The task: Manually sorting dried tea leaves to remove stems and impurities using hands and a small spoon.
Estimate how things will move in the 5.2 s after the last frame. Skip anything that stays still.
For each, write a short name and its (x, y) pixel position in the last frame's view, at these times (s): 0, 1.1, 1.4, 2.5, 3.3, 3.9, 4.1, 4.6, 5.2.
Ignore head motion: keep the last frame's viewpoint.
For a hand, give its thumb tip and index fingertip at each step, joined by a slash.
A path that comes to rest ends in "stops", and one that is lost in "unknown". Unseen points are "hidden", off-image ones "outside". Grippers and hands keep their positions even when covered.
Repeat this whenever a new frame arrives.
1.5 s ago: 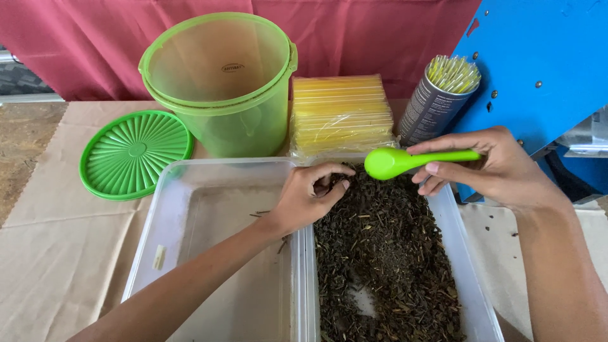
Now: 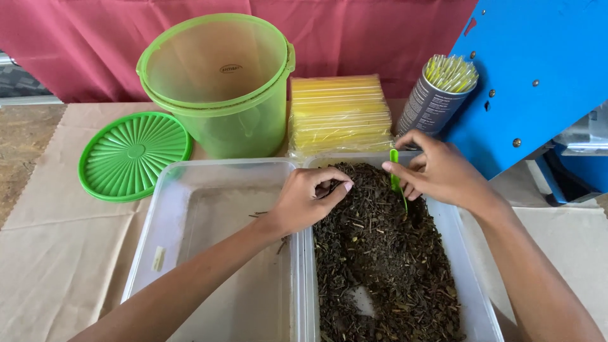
left hand: (347, 183)/(353, 183) (344, 186)/(352, 181) (340, 186)/(351, 182) (342, 205)/(344, 200) (341, 193)/(360, 177) (351, 195)/(359, 179) (355, 188)/(365, 182) (340, 181)/(347, 194) (346, 181)/(353, 175)
right hand: (390, 170)/(393, 149) (389, 204)/(382, 186) (388, 183)/(370, 172) (390, 177)/(365, 168) (378, 197)/(365, 187) (375, 189)/(371, 188) (369, 191)/(364, 186) (375, 198)/(364, 200) (376, 195)/(367, 190)

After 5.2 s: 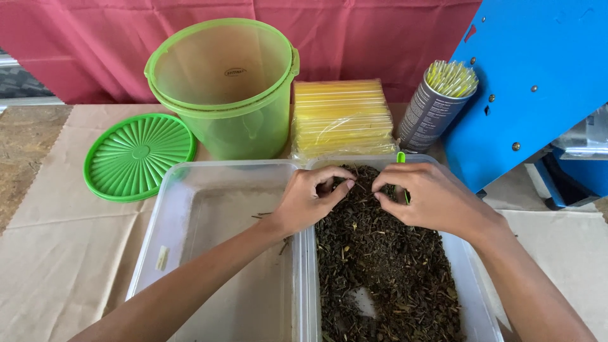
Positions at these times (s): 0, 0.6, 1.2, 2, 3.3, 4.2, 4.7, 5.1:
left hand: (349, 183)/(356, 177) (350, 179)/(354, 178) (349, 181)/(351, 181) (336, 171)/(338, 182) (326, 164)/(334, 168) (342, 175)/(343, 178) (350, 176)/(355, 174) (354, 182)/(354, 167)
right hand: (378, 197)/(369, 192) (382, 183)/(376, 183) (385, 180)/(380, 179) (373, 181)/(363, 172) (356, 193)/(352, 189) (378, 162)/(369, 163) (363, 183)/(359, 179) (360, 180)/(356, 178)

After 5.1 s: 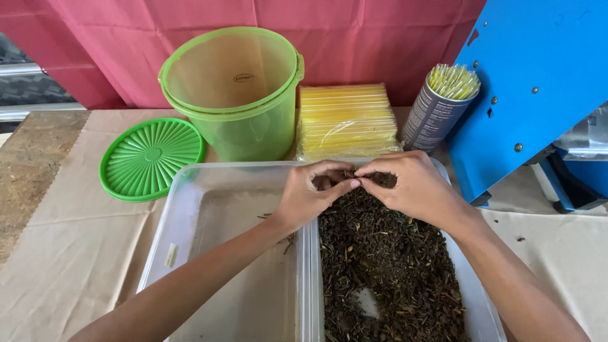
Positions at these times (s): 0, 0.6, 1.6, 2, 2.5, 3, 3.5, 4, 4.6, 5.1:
green plastic spoon: (389, 166) (389, 166) (389, 166) (389, 166) (388, 170) (399, 179) (390, 190) (392, 171) (381, 163) (406, 183)
left hand: (355, 182)/(355, 168) (337, 184)/(340, 170) (300, 214)/(303, 207) (350, 202)/(352, 198) (359, 189)/(361, 186) (352, 205)/(353, 203) (353, 194)/(353, 194) (343, 176)/(348, 177) (340, 171)/(345, 174) (348, 184)/(351, 186)
right hand: (361, 180)/(357, 179) (341, 183)/(339, 183) (305, 192)/(302, 186) (391, 170)/(437, 183) (387, 155)/(390, 158) (392, 160)/(386, 151) (375, 177)/(380, 190) (388, 146)/(391, 163) (390, 140)/(388, 151) (398, 159)/(397, 158)

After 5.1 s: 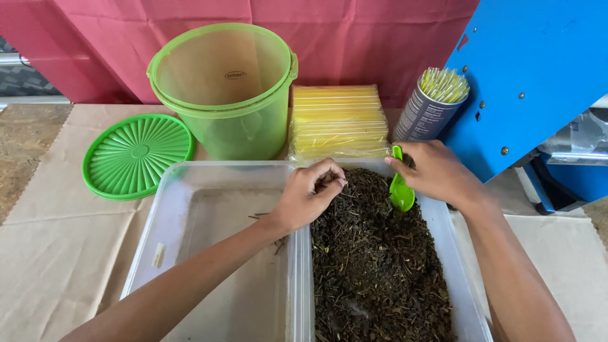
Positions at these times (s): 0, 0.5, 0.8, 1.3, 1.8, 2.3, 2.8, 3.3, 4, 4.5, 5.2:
green plastic spoon: (400, 183) (392, 180) (375, 172) (386, 166) (393, 197) stops
left hand: (342, 183)/(345, 185) (336, 176)/(342, 179) (335, 171)/(340, 174) (333, 173)/(340, 173) (336, 172)/(340, 174) (342, 179)/(343, 176) (344, 180)/(351, 179) (347, 182)/(351, 177) (348, 179)/(352, 172) (348, 184)/(351, 179) (351, 187)/(353, 180)
right hand: (391, 160)/(390, 158) (380, 154)/(384, 168) (380, 147)/(375, 158) (386, 144)/(386, 147) (372, 174)/(370, 153) (358, 211)/(350, 203) (371, 177)/(370, 181) (365, 174)/(363, 173) (365, 179)/(357, 175) (357, 182)/(350, 179) (354, 185)/(350, 179)

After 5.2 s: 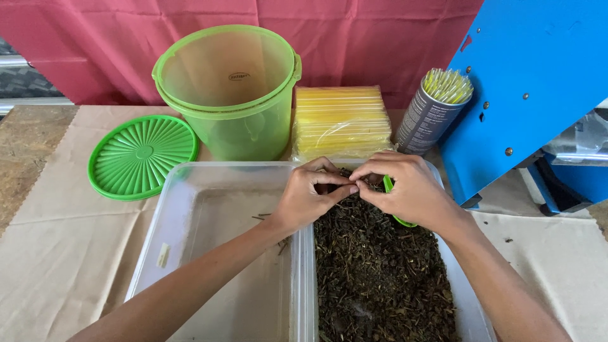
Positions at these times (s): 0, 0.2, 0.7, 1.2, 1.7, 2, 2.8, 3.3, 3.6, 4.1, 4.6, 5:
left hand: (354, 187)/(355, 181) (352, 186)/(355, 178) (349, 184)/(355, 177) (350, 183)/(354, 177) (351, 183)/(354, 178) (349, 179)/(353, 174) (330, 180)/(332, 170) (281, 212)/(286, 205) (267, 219)/(271, 213) (320, 197)/(322, 197) (345, 191)/(343, 198) (343, 183)/(341, 194)
right hand: (357, 185)/(353, 180) (360, 179)/(355, 178) (363, 176)/(354, 173) (360, 182)/(348, 167) (362, 180)/(354, 177) (366, 181)/(360, 180) (341, 185)/(338, 185) (289, 211)/(291, 211) (285, 215)/(278, 216) (335, 181)/(332, 175) (352, 176)/(348, 174) (346, 194)/(343, 192)

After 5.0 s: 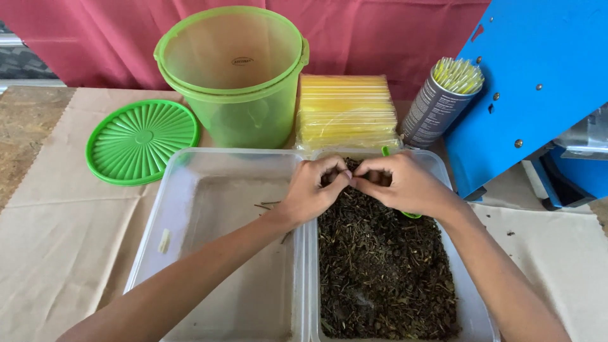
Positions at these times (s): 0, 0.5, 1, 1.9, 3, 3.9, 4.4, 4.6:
green plastic spoon: (401, 188) (401, 188) (405, 192) (404, 166) (415, 186) (405, 219) (398, 189) (397, 187)
left hand: (349, 172)/(347, 183) (347, 169)/(346, 183) (348, 170)/(348, 181) (351, 189)/(357, 185) (355, 186)/(361, 183) (349, 178)/(358, 176) (359, 184)/(350, 192) (353, 171)/(348, 183)
right hand: (352, 183)/(348, 181) (352, 202)/(349, 194) (385, 151)/(391, 151) (402, 149)/(401, 144) (400, 167)/(398, 148) (385, 205)/(378, 200) (382, 169)/(392, 180) (385, 165)/(395, 177)

